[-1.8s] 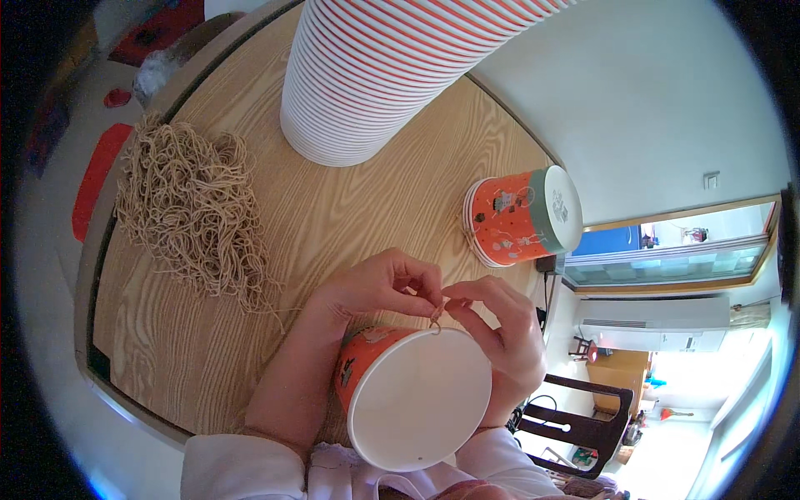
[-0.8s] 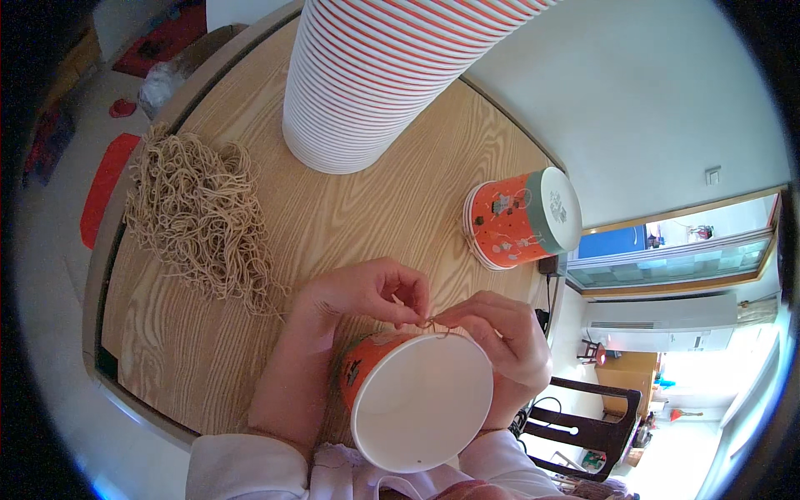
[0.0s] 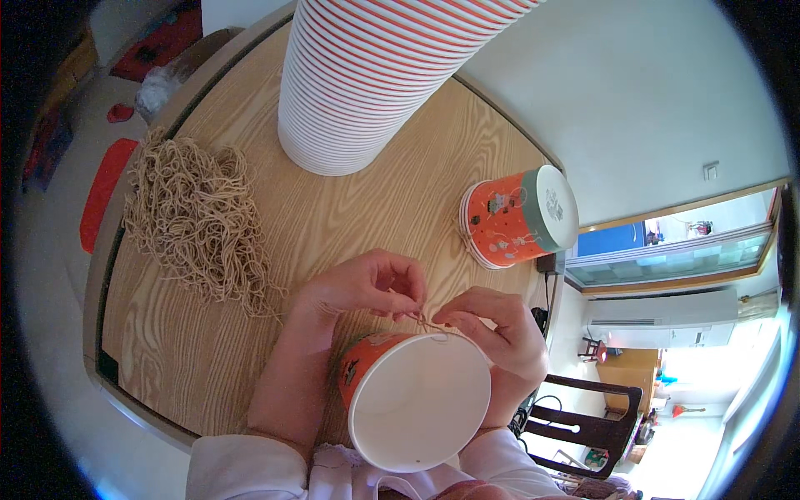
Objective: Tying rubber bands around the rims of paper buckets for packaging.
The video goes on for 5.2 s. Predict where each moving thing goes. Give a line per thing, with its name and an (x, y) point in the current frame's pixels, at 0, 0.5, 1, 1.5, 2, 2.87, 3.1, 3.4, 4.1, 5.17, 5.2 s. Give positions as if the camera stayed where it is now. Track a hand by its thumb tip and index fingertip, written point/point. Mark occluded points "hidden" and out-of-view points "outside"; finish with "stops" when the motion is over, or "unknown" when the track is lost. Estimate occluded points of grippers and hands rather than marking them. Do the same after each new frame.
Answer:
thin tan piece of string: (424, 321) (427, 316) (429, 318) (431, 317) (438, 313) (434, 302) (433, 298) (431, 296) (434, 290) (427, 303) (428, 304)
left hand: (411, 316)/(410, 307) (412, 308)/(416, 299) (420, 315)/(424, 307) (416, 317)/(420, 310) (423, 309)/(431, 306) (419, 301)/(424, 299) (418, 295)/(421, 295) (414, 296)/(419, 294) (425, 292)/(429, 289) (421, 279)/(421, 276) (421, 279)/(420, 275)
right hand: (448, 322)/(441, 319) (450, 320)/(441, 319) (442, 325)/(434, 310) (444, 332)/(441, 324) (447, 322)/(444, 313) (444, 307)/(442, 300) (448, 305)/(448, 297) (448, 304)/(449, 297) (445, 296)/(440, 282) (455, 331)/(436, 324) (456, 334)/(437, 326)

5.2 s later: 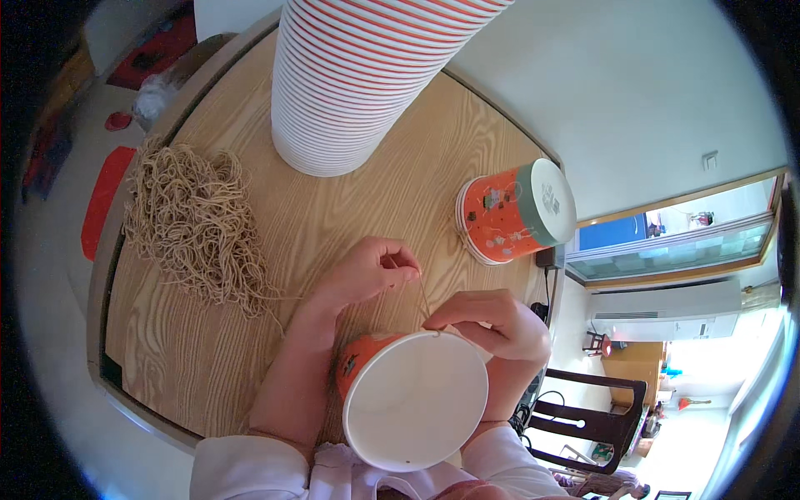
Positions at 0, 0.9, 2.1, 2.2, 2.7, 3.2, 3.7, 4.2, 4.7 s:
orange paper bucket with white interior: (411, 397) (411, 402) (442, 333) (444, 304) (416, 281) (431, 288) stops
thin tan piece of string: (425, 301) (423, 304) (422, 238) (393, 213) (421, 330) (438, 325) (442, 325) (443, 336) (420, 324)
left hand: (418, 276)/(417, 273) (411, 286)/(409, 282) (385, 226)/(389, 215) (344, 193)/(361, 182) (372, 309)/(399, 280) (411, 304)/(425, 280) (403, 296)/(420, 286) (409, 297)/(417, 293) (398, 287)/(396, 290)
right hand: (452, 331)/(433, 323) (441, 322)/(431, 311) (487, 283)/(480, 255) (505, 272)/(502, 245) (464, 348)/(457, 336) outside (482, 495)/(487, 488) (545, 387)/(560, 377) (449, 282)/(465, 266)

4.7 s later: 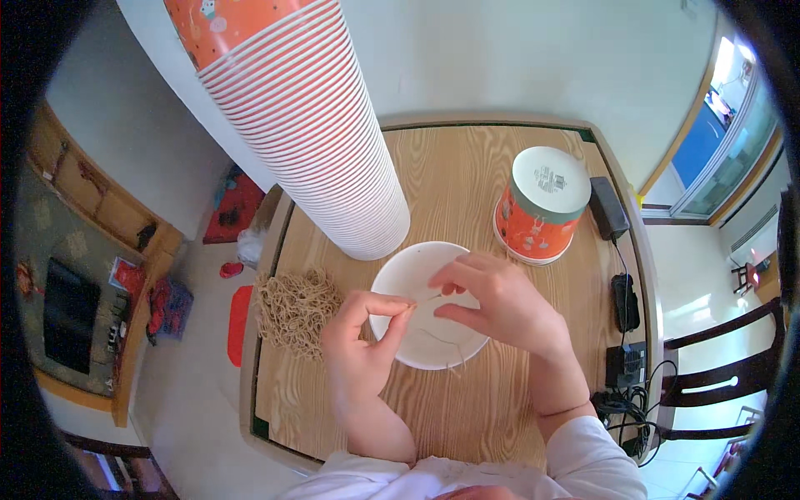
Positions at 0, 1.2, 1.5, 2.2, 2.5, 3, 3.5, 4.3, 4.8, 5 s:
orange paper bucket with white interior: (432, 306) (417, 341) (413, 345) (415, 348) (415, 347) (413, 349) (415, 354) (429, 361) stops
thin tan piece of string: (428, 332) (408, 351) (422, 350) (420, 357) (424, 353) (423, 358) (427, 361) (440, 369) stops
left hand: (404, 311)/(397, 313) (397, 304)/(390, 297) (396, 312)/(390, 306) (391, 309)/(385, 300) (391, 306)/(383, 294) (392, 306)/(387, 300) (398, 309)/(393, 301) (414, 320)/(411, 309) stops
right hand: (447, 296)/(446, 280) (455, 301)/(444, 279) (450, 305)/(439, 283) (452, 302)/(448, 290) (450, 298)/(446, 287) (449, 301)/(447, 290) (448, 304)/(449, 294) (435, 307)/(441, 301) (440, 293)/(443, 281) (442, 305)/(445, 293)

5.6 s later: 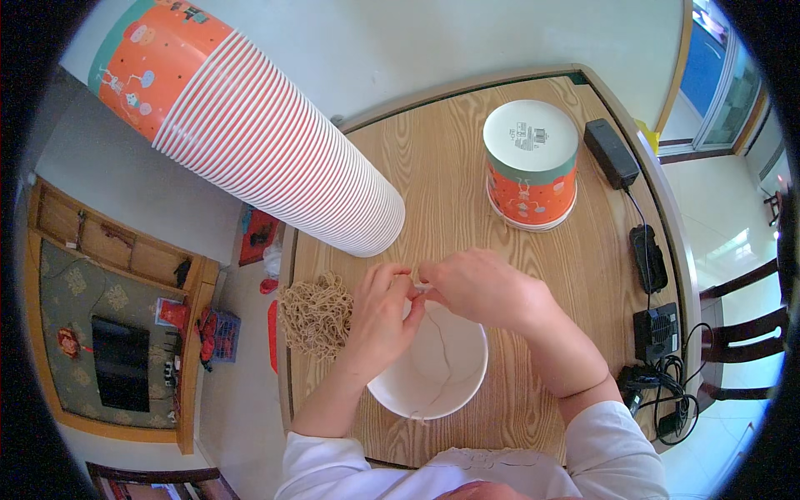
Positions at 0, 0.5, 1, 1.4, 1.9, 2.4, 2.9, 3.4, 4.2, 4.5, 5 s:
orange paper bucket with white interior: (428, 352) (425, 354) (427, 354) (428, 357) (428, 357) (428, 357) (428, 357) (429, 356) (425, 360) (420, 365) (417, 379)
thin tan piece of string: (445, 352) (443, 354) (446, 356) (446, 356) (446, 353) (449, 355) (449, 357) (450, 357) (442, 362) (437, 364) (435, 376)
left hand: (417, 301)/(410, 293) (416, 305)/(407, 303) (419, 306)/(411, 299) (411, 309)/(405, 303) (402, 302)/(394, 295) (410, 311)/(405, 304) (416, 312)/(411, 306) (416, 307)/(413, 300) (413, 311)/(411, 305) (408, 317)/(407, 311) (409, 331)/(408, 325)
right hand: (437, 293)/(435, 282) (441, 285)/(440, 283) (444, 286)/(443, 286) (428, 281)/(421, 272) (417, 294)/(409, 285) (425, 269)/(437, 267) (437, 282)/(445, 277) (447, 289)/(450, 291) (431, 296)/(426, 292) (417, 304)/(410, 306) (422, 318)/(417, 320)

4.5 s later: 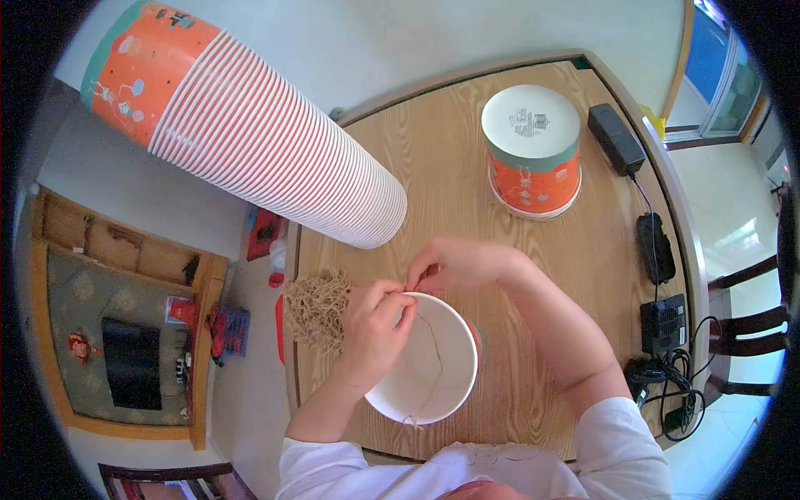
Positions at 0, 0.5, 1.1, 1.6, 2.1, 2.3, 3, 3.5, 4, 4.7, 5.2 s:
orange paper bucket with white interior: (421, 357) (418, 371) (420, 369) (417, 369) (411, 371) (413, 380) (455, 440) (437, 410) (459, 388) (445, 378) (450, 383)
thin tan piece of string: (439, 356) (436, 368) (442, 360) (430, 362) (427, 364) (430, 370) (441, 430) (436, 400) (460, 372) (444, 376) (442, 379)
left hand: (409, 309)/(407, 304) (411, 323)/(409, 317) (416, 327)/(408, 320) (412, 323)/(408, 313) (413, 336)/(397, 334) (420, 349)/(408, 341) (436, 374)/(433, 362) (412, 343)/(409, 334) (433, 317)/(433, 321) (430, 315)/(440, 302) (432, 316)/(442, 309)
right hand: (417, 296)/(410, 298) (422, 310)/(418, 312) (421, 289)/(419, 293) (409, 296)/(410, 293) (416, 303)/(411, 302) (423, 319)/(420, 311) (453, 366)/(451, 360) (446, 327)/(447, 319) (465, 297)/(468, 289) (449, 287)/(450, 281) (447, 297)/(446, 291)

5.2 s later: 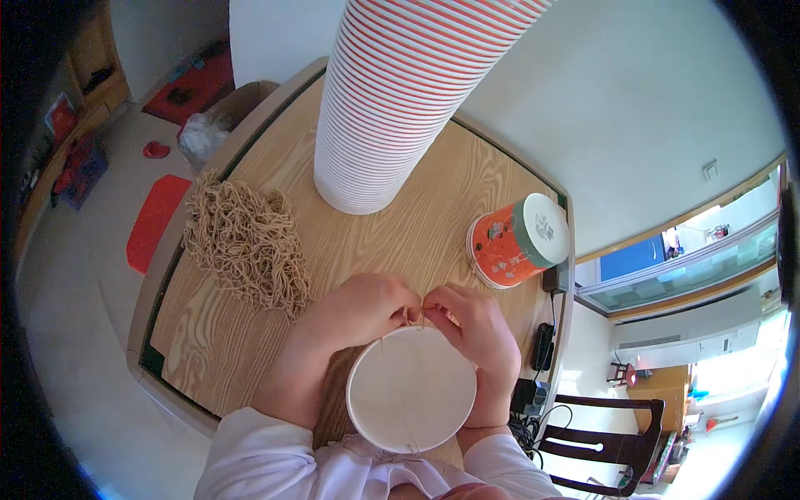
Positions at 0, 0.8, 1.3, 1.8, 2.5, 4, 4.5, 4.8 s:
thin tan piece of string: (390, 381) (404, 375) (406, 374) (410, 372) (416, 377) (423, 374) stops
left hand: (405, 320)/(412, 317) (416, 290)/(422, 302) (410, 308)/(425, 308) (403, 306)/(414, 296) (425, 313)/(417, 316) (426, 317)/(431, 313) (428, 317)/(431, 310) (423, 312)/(426, 306)

